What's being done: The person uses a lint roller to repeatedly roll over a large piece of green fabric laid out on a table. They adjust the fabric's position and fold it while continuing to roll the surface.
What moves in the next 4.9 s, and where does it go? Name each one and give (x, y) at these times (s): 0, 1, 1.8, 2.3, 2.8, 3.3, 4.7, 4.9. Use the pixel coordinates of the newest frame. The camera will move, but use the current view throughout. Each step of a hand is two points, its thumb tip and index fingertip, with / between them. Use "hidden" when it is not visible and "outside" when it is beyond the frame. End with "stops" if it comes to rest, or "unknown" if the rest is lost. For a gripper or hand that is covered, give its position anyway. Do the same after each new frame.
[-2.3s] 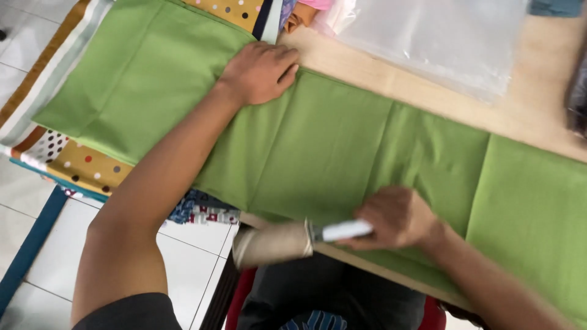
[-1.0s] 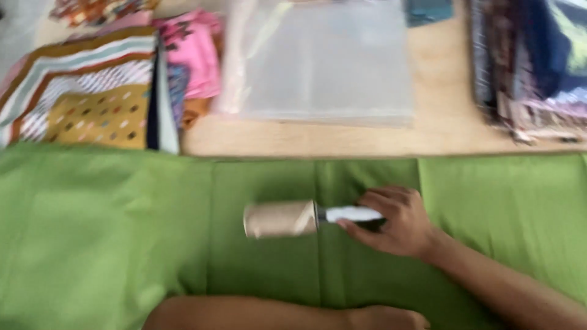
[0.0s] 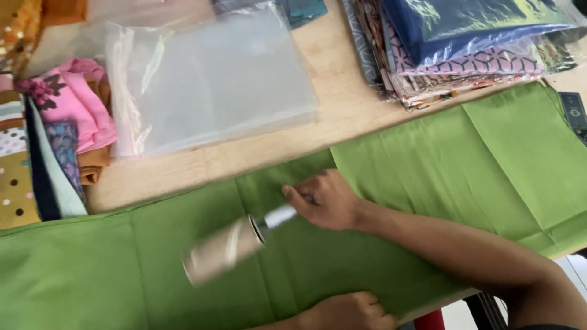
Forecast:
lint roller: (243, 238) (247, 245) (250, 244) (247, 228) (243, 187) (283, 137) (338, 147) (343, 124)
long green fabric: (284, 252) (278, 261) (281, 256) (278, 251) (281, 242) (275, 249) (271, 251) (272, 261)
left hand: (385, 327)/outside (385, 319)/(375, 327) (388, 326)/outside outside (391, 324)/outside outside (401, 328)/(407, 321) outside
right hand: (286, 190)/(309, 210) (285, 186)/(305, 207) (288, 181)/(312, 201) (293, 175)/(311, 199) (299, 166)/(319, 189) (342, 119)/(342, 143) (389, 116)/(398, 148) (398, 109)/(412, 144)

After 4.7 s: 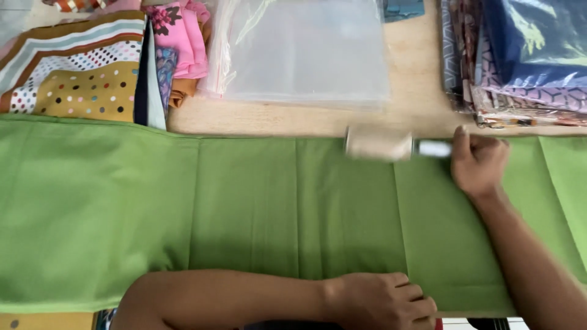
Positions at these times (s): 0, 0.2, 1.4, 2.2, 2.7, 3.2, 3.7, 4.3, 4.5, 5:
lint roller: (399, 145) (413, 122) (394, 238) (451, 308) (501, 293) outside outside outside outside outside
long green fabric: (312, 215) (312, 223) (319, 223) (330, 229) (327, 220) (321, 216) (323, 211) (302, 216) (301, 216) (305, 219)
left hand: (420, 321)/(427, 317) (421, 328)/(421, 324) (316, 160)/(325, 151) (319, 164)/(341, 155) (408, 316)/(428, 266) (399, 309)/(422, 264) (401, 314)/(431, 272) (412, 319)/(427, 296) (417, 319)/(420, 297) (410, 309)/(418, 304)
right hand: (463, 128)/(461, 161) (476, 123)/(479, 160) (433, 197)/(440, 217) (502, 261)/(518, 293) outside outside outside outside outside outside

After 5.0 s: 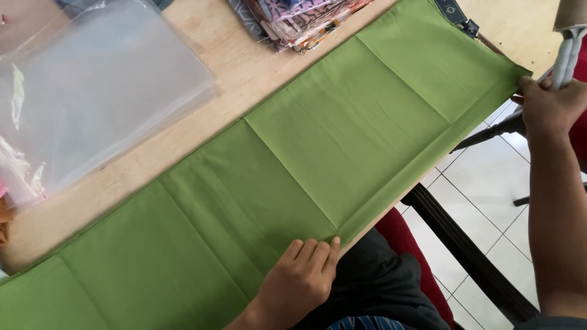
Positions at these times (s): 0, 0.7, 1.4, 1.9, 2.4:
lint roller: (572, 26) (536, 45) (555, 81) (411, 73) (392, 82)
long green fabric: (220, 238) (215, 238) (210, 239) (211, 247) (221, 240)
left hand: (331, 250)/(336, 240) (338, 268)/(340, 239) (330, 269)/(340, 238) (328, 274)/(336, 240) (245, 192)/(209, 154)
right hand: (520, 77)/(541, 87) (534, 87)/(528, 110) (560, 112)/(578, 144) (444, 95)/(467, 107) (421, 90)/(433, 98)

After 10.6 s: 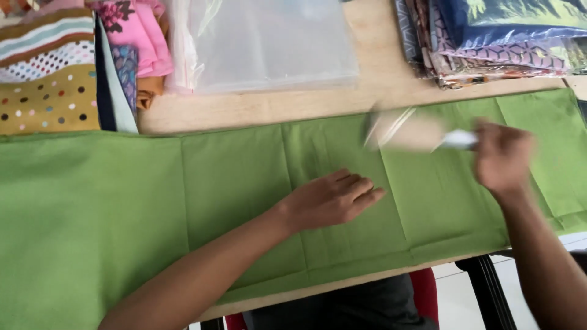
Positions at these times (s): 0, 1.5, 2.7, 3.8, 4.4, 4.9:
lint roller: (424, 134) (397, 141) (401, 140) (406, 123) (416, 124) (420, 112)
left hand: (359, 189)/(375, 191) (365, 195)/(360, 200) (360, 198)/(359, 200) (363, 194)/(364, 195) stops
right hand: (487, 122)/(478, 151) (445, 104)/(444, 127) (451, 98)/(459, 127) (458, 99)/(460, 124) (472, 101)/(471, 120) (472, 100)/(467, 119)

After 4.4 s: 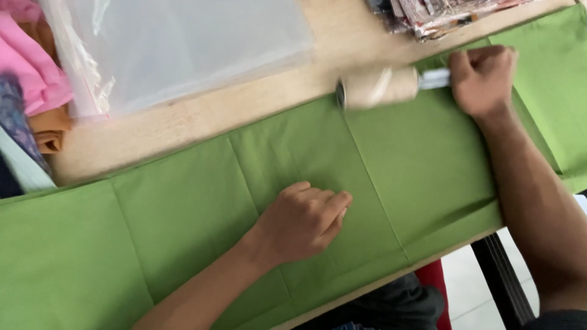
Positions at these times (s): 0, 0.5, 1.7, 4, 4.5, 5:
lint roller: (399, 83) (402, 70) outside (345, 27) (345, 27) hidden
long green fabric: (275, 215) (275, 215) (275, 215) (241, 211) (262, 192) (268, 216)
left hand: (342, 207)/(344, 205) (340, 210)/(340, 210) (340, 216)/(360, 193) (530, 40)/(550, 33) outside (234, 33)/(255, 9)
right hand: (461, 51)/(462, 76) (461, 51)/(457, 77) (341, 34)/(349, 14) outside unknown

